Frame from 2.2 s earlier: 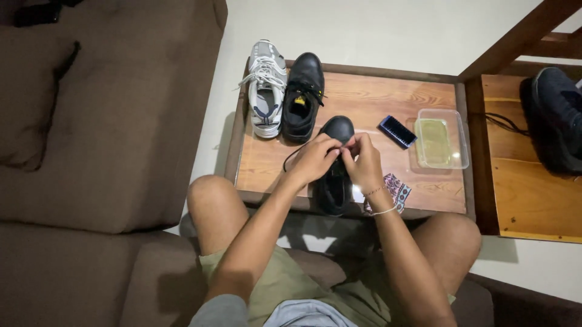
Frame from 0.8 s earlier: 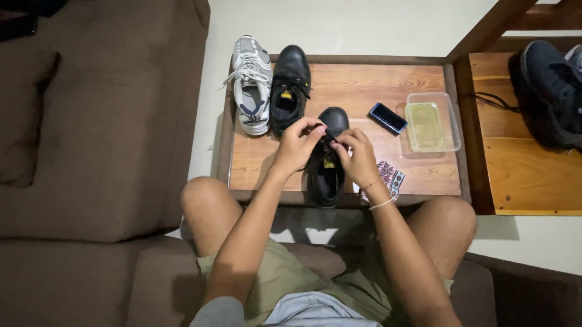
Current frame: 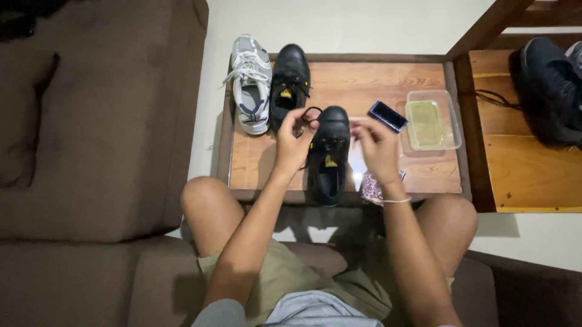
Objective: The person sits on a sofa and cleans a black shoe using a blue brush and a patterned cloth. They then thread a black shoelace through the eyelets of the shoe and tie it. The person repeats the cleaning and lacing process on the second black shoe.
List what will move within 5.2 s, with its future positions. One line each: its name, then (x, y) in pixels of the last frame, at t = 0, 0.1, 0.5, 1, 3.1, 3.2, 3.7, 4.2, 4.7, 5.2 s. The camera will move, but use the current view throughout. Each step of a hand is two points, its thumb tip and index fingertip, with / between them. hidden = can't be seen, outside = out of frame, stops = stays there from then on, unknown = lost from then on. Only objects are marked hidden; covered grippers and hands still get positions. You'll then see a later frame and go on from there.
black shoelace: (318, 113) (328, 116) (336, 131) (332, 138) hidden (456, 110) (402, 146) (275, 150) (277, 161) (277, 161)
left hand: (318, 120)/(310, 111) (320, 130)/(304, 114) (323, 147)/(321, 144) (327, 139)/(328, 134) (361, 153)/(369, 109) (375, 168)/(370, 103) (349, 138)/(363, 141) (262, 130)/(270, 134) (274, 156)/(254, 148) (324, 160)/(300, 152)
right hand: (355, 125)/(351, 123) (368, 125)/(366, 120) (386, 151)/(384, 144) (343, 142)/(338, 132) unknown

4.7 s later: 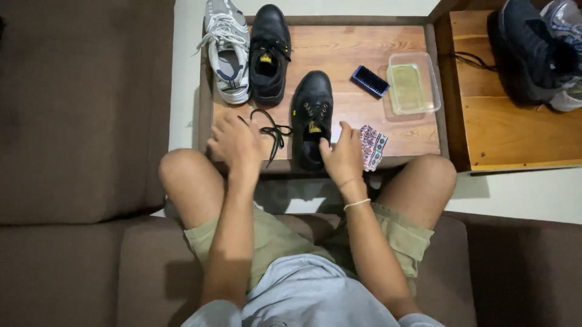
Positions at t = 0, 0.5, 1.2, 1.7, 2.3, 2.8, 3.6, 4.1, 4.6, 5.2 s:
black leather shoe: (312, 119) (319, 116) (298, 107) (307, 106) (298, 115) (301, 122) (312, 120) (317, 121) (316, 123) (320, 143)
blue shoe brush: (369, 82) (369, 82) (368, 67) (367, 57) (428, 70) (422, 71) (432, 54) (414, 70) (419, 61) (327, 84)
left hand: (257, 125)/(235, 119) (308, 125)/(284, 120) (304, 135)/(287, 115) (310, 135)/(298, 118) (308, 136)/(296, 117) (300, 141)/(299, 129) (281, 125)/(301, 123) (281, 128)/(297, 125) (285, 130)/(295, 124) (294, 116)/(323, 121)
right hand: (323, 139)/(340, 120) (338, 121)/(338, 106) (351, 85)/(356, 53) (364, 63)/(374, 56) (439, 76)/(419, 67) (412, 86)/(431, 81) (433, 53)/(443, 30) (405, 79)/(411, 63) (412, 69)/(418, 49) (318, 112)/(308, 83)

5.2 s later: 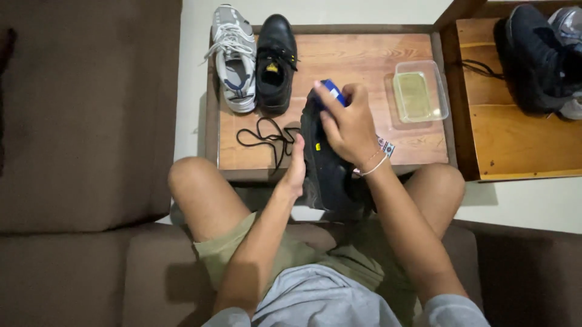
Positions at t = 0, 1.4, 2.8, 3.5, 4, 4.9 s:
black leather shoe: (324, 156) (301, 135) (285, 118) (297, 124) (295, 117) (302, 119)
blue shoe brush: (331, 94) (322, 118) (369, 135) (323, 146) (325, 143) (346, 156)
left hand: (298, 125)/(327, 130) (309, 151)/(312, 120) (255, 144)/(275, 121) (302, 146)/(297, 114) (303, 151)/(291, 117) (285, 136)/(284, 116)
right hand: (322, 122)/(312, 94) (307, 139)/(308, 108) (358, 146)/(373, 121) (313, 158)/(305, 129) (312, 161)/(306, 132) (333, 167)/(335, 140)

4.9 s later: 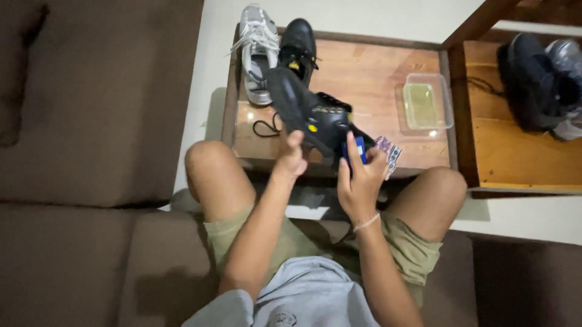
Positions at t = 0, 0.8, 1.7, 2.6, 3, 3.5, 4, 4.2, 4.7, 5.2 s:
black leather shoe: (314, 118) (335, 146) (336, 128) (332, 121) (336, 126) (334, 135) (336, 137) (332, 128) (327, 126) (332, 146)
blue shoe brush: (356, 152) (373, 154) (334, 165) (327, 147) (338, 135) (362, 114) (383, 100) (330, 156) (340, 144) (362, 107)
left hand: (298, 131)/(297, 115) (309, 122)/(326, 124) (319, 150)/(322, 132) (320, 132)/(318, 115) (322, 144)/(319, 115) (317, 140)/(323, 120) (326, 143)/(321, 118) (317, 140)/(316, 121) (318, 139)/(315, 123) (329, 150)/(321, 122)
right hand: (342, 161)/(347, 136) (383, 157)/(389, 135) (329, 175)/(326, 157) (330, 155)/(313, 140) (334, 143)/(320, 126) (355, 127)/(341, 111) (367, 115)/(361, 93) (331, 162)/(318, 152) (335, 159)/(321, 144) (350, 119)/(340, 101)

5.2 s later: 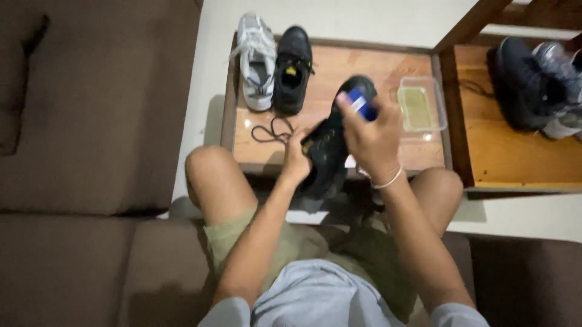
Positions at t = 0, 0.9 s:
black leather shoe: (331, 144) (324, 129)
left hand: (328, 147)/(320, 120) (314, 140)/(312, 123)

